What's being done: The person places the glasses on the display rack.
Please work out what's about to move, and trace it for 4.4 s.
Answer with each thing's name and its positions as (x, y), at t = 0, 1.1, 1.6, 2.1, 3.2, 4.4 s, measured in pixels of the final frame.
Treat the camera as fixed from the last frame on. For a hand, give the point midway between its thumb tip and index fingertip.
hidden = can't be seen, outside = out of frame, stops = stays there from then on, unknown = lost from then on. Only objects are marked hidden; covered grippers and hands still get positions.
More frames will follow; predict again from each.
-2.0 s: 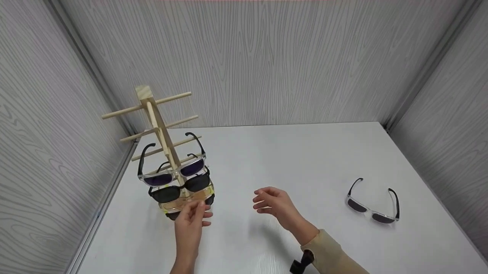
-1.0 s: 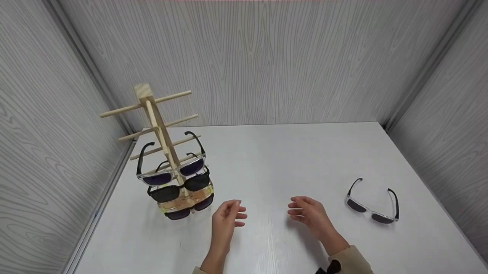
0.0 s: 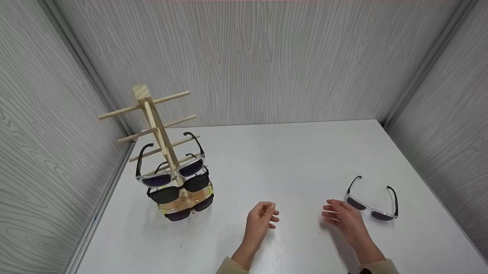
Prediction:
left hand: (272, 201) (309, 201) (321, 196) (332, 197) (340, 191) (345, 193)
right hand: (326, 197) (379, 203) (399, 206) (405, 211) (397, 208) (388, 209)

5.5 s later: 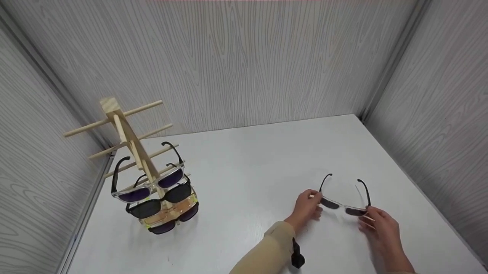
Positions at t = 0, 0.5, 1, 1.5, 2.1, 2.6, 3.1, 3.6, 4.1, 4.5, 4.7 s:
clear-framed sunglasses with black arms: (342, 206) (337, 206) (325, 208) (316, 208) (304, 207) (292, 206) (284, 205) (272, 207) (265, 200) (262, 194) (260, 191)
left hand: (318, 190) (312, 191) (301, 194) (291, 195) (278, 196) (266, 196) (256, 197) (244, 199) (235, 195) (230, 188) (228, 186)
right hand: (363, 203) (357, 201) (346, 201) (335, 199) (321, 197) (309, 194) (299, 193) (288, 191) (281, 185) (278, 177) (277, 174)

